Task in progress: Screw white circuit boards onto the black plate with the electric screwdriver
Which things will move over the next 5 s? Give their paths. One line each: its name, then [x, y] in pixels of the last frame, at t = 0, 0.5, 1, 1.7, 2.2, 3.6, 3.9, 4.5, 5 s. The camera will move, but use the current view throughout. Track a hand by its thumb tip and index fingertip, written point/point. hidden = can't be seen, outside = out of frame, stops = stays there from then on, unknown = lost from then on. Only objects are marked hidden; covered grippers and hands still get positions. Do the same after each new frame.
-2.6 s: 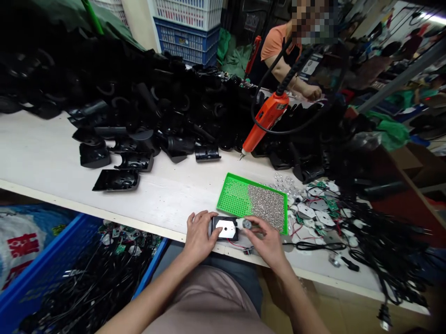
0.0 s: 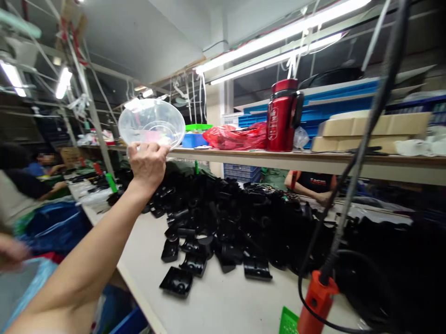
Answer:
orange electric screwdriver: [317, 304] [317, 304] [317, 304] [322, 270] [356, 303] [356, 303] [341, 282] [348, 312] [333, 311]

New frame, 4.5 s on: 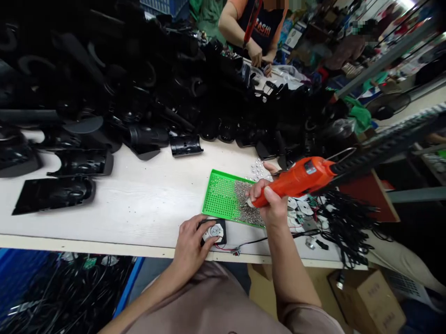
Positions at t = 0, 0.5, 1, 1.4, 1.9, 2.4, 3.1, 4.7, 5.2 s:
orange electric screwdriver: [293, 181] [267, 179] [262, 178] [240, 234] [231, 245] [285, 247] [241, 178] [296, 228] [240, 172]
left hand: [214, 235]/[214, 223] [214, 235]/[214, 224] [215, 236]/[215, 223] [216, 238]/[207, 216] [213, 236]/[208, 217] [215, 238]/[212, 222] [215, 236]/[214, 225] [216, 237]/[215, 225] [211, 239]/[206, 221]
right hand: [265, 188]/[265, 168] [253, 191]/[241, 170] [252, 187]/[243, 166] [239, 247]/[223, 204] [225, 251]/[214, 224] [254, 226]/[234, 203] [226, 186]/[222, 176] [264, 210]/[249, 182] [232, 182]/[222, 173]

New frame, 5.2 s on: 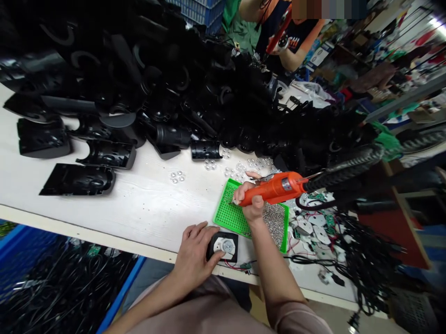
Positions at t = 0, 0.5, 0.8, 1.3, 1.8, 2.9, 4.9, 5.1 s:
orange electric screwdriver: [273, 189] [272, 194] [270, 194] [298, 277] [277, 296] [266, 193] [306, 272] [349, 145]
left hand: [220, 251]/[218, 231] [221, 251]/[220, 230] [221, 251]/[219, 229] [224, 256]/[221, 234] [222, 255]/[222, 236] [225, 253]/[225, 234] [222, 249]/[225, 232] [223, 250]/[227, 231]
right hand: [257, 197]/[243, 184] [252, 200]/[246, 184] [252, 199]/[245, 180] [287, 300]/[253, 225] [249, 290]/[234, 249] [246, 198]/[238, 185] [265, 272]/[244, 229] [280, 275]/[276, 243]

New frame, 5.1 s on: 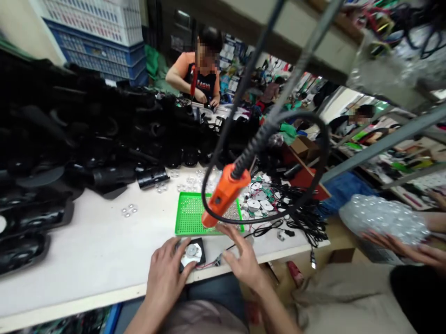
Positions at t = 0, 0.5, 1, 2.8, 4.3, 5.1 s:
white circuit board with motor and power cord: [192, 254] [191, 260] [192, 262] [150, 274] hidden hidden
clear four-lens plastic piece: [129, 211] [129, 211] [129, 211] [129, 211] [147, 236] [195, 261]
left hand: [190, 257]/[190, 239] [197, 268]/[190, 240] [199, 271]/[193, 244] [160, 280]/[156, 245] [103, 331]/[121, 320] [189, 272]/[183, 247]
right hand: [227, 246]/[221, 225] [192, 264]/[187, 249] [197, 256]/[192, 256] [268, 253]/[273, 235] [141, 236]/[147, 229] [206, 265]/[196, 262]

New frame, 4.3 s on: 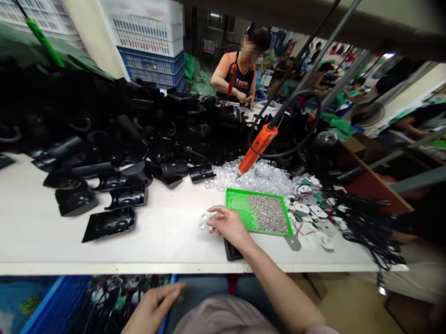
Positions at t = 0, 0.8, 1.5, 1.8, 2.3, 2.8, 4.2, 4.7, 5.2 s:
black plate: [233, 250] [239, 246] [229, 247] hidden hidden hidden [246, 245] [246, 245] [242, 247]
clear four-lens plastic piece: [206, 221] [250, 251] [239, 246] [243, 243] [243, 243] [243, 243] [243, 243] [243, 243] hidden
white circuit board with motor and power cord: hidden hidden hidden hidden hidden hidden outside [259, 296] [245, 247]
left hand: [177, 289]/[185, 285] [243, 260]/[235, 236] [236, 254]/[232, 232] unknown
right hand: [203, 220]/[204, 214] [260, 257]/[250, 251] [237, 258]/[239, 242] [335, 235]/[320, 227] [356, 205]/[349, 207] [373, 182]/[362, 189] outside/[350, 271] [275, 293]/[266, 288] [251, 253]/[249, 251]

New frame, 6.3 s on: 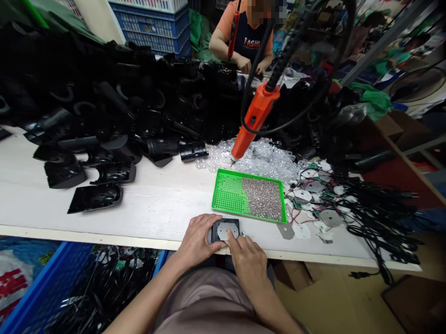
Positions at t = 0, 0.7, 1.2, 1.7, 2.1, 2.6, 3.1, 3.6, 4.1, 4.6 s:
orange electric screwdriver: [254, 122] [254, 122] [254, 122] [254, 122] [254, 122] [254, 122] [254, 122] [254, 122] [254, 122] [317, 165]
left hand: [225, 244]/[222, 218] [222, 229]/[220, 216] [222, 230]/[219, 216] [222, 234]/[219, 218] [223, 236]/[219, 219] [222, 229]/[218, 215] [220, 229]/[219, 215] [215, 230]/[219, 212] [224, 237]/[225, 215] [230, 234]/[232, 223]
right hand: [233, 242]/[228, 233] [228, 243]/[225, 233] [265, 214]/[255, 207] [202, 164]/[194, 159] [193, 165]/[189, 161] [256, 243]/[255, 235] [239, 239]/[234, 226] [231, 232]/[223, 222] [262, 195]/[305, 161] [266, 175]/[270, 153]

